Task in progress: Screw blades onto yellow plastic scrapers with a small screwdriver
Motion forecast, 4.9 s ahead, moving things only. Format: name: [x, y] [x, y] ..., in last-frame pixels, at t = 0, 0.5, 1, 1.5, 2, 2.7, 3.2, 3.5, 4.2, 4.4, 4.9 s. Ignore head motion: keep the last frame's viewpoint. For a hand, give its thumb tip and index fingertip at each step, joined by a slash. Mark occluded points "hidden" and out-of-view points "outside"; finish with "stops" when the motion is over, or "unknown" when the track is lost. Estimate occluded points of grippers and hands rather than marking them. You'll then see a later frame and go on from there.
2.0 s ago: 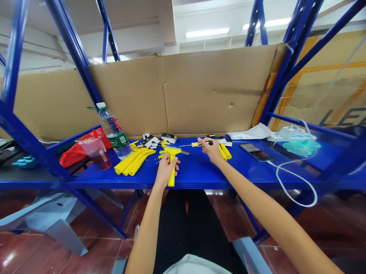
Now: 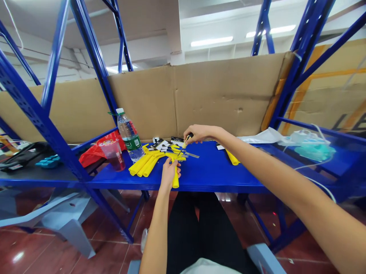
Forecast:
small yellow and black screwdriver: [186, 142] [185, 142] [185, 143] [181, 140] [183, 140] [183, 143] [183, 140] [181, 138] [185, 142] [182, 140] [178, 139]
right hand: [185, 146]/[187, 144] [184, 149]/[184, 144] [181, 145]/[187, 142] [180, 144]/[180, 140] [179, 142]/[183, 139] [178, 140]/[184, 140] [180, 143]/[184, 141] [178, 144]/[180, 138] [180, 138]/[186, 139] [182, 137]/[183, 136] [176, 140]/[177, 139]

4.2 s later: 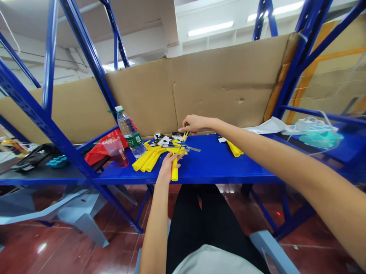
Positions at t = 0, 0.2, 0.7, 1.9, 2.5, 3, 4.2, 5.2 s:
small yellow and black screwdriver: [185, 135] [182, 134] [178, 134] [177, 135] [176, 137] [175, 134] stops
right hand: [180, 132]/[186, 133] [181, 131]/[183, 130] [176, 134]/[177, 133] [177, 138]/[178, 136] [172, 136]/[179, 135] [172, 141]/[174, 134] [172, 137]/[170, 132] [173, 137]/[172, 134]

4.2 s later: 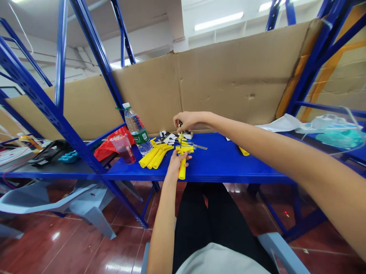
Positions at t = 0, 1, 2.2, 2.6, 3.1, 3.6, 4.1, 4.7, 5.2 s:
small yellow and black screwdriver: [181, 132] [182, 131] [204, 132] [208, 135] [206, 137] [208, 136] [220, 128] [236, 136] [217, 126]
yellow plastic scraper: [183, 161] [183, 160] [175, 155] [182, 151] [181, 149] [177, 144] [165, 134] [153, 146] [153, 146]
yellow plastic scraper: [244, 151] [244, 151] [244, 151] [244, 151] [244, 151] [244, 151] [244, 151] [246, 147] [209, 117]
black and white cardboard blade sleeve: [232, 136] [232, 136] [232, 136] [232, 136] [232, 136] [232, 136] [232, 136] [232, 137] [205, 122]
left hand: [189, 152]/[181, 151] [189, 152]/[180, 150] [184, 148]/[175, 142] [182, 154]/[187, 148] [181, 155]/[184, 144] [183, 139]/[183, 137] [166, 138]/[165, 138] [183, 137]/[184, 136] [196, 127]/[196, 125]
right hand: [179, 134]/[177, 129] [180, 134]/[179, 131] [202, 128]/[208, 132] [208, 130]/[213, 135] [206, 132]/[210, 137] [208, 131]/[212, 135] [215, 131]/[220, 134] [239, 144]/[238, 140] [207, 126]/[212, 129]

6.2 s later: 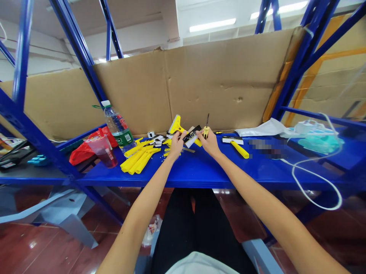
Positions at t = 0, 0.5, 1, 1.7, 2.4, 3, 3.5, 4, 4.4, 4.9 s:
small yellow and black screwdriver: [206, 131] [204, 131] [185, 124] [198, 130] [192, 136] [190, 139] [183, 135] [179, 135] [176, 132] [176, 132]
yellow plastic scraper: [182, 130] [164, 127] [157, 149] [168, 156] stops
black and white cardboard blade sleeve: [192, 136] [193, 141] [170, 128] [173, 136] [173, 136] [173, 136] [173, 136] hidden hidden hidden
left hand: [186, 131]/[186, 135] [165, 125]/[168, 122] [156, 146]/[161, 145] [175, 154]/[170, 150] [177, 156]/[175, 155] [175, 158]/[174, 160] [174, 157]/[173, 159] stops
right hand: [197, 131]/[202, 135] [196, 132]/[203, 136] [177, 128]/[180, 128] [200, 129]/[206, 125] [190, 136]/[196, 131] [188, 136]/[194, 140] [180, 140]/[181, 135] [175, 133]/[180, 132] [172, 132]/[176, 129] [174, 132]/[173, 127]

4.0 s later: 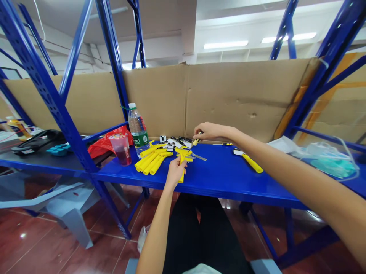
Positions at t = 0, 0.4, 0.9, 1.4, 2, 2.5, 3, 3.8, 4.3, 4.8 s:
small yellow and black screwdriver: [196, 141] [194, 138] [194, 138] [194, 139] [193, 137] [193, 136] [188, 137] stops
right hand: [194, 139]/[197, 139] [191, 138]/[194, 136] [192, 138]/[191, 133] [193, 137]/[194, 135] [191, 137]/[191, 133] [193, 133]/[194, 132] [188, 135]/[188, 133] [187, 136]/[187, 134] [184, 141]/[186, 136] unknown

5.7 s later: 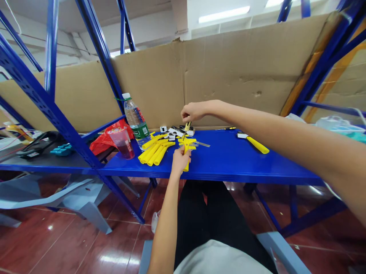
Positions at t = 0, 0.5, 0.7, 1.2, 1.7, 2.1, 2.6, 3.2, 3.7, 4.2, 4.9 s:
small yellow and black screwdriver: [187, 126] [186, 126] [185, 126] [184, 126] [186, 127] [185, 126] [192, 125] [211, 127] [204, 131] [202, 135] [201, 133]
yellow plastic scraper: [186, 151] [186, 152] [187, 152] [187, 152] [187, 151] [187, 152] [187, 151] [184, 142] [189, 143] stops
left hand: [192, 149]/[190, 153] [192, 150]/[191, 152] [192, 149]/[190, 153] [192, 150]/[191, 152] [193, 149]/[191, 152] [193, 149]/[190, 153] [193, 149]/[191, 151] [186, 146]/[185, 141] [182, 150]/[191, 143] stops
right hand: [183, 124]/[187, 123] [184, 127]/[185, 123] [184, 130]/[183, 125] [182, 128]/[182, 121] [183, 126]/[182, 122] [185, 128]/[182, 124] [191, 128]/[201, 124] [211, 126]/[212, 133] [203, 132]/[205, 137] [197, 141]/[200, 140] [195, 140]/[199, 140]

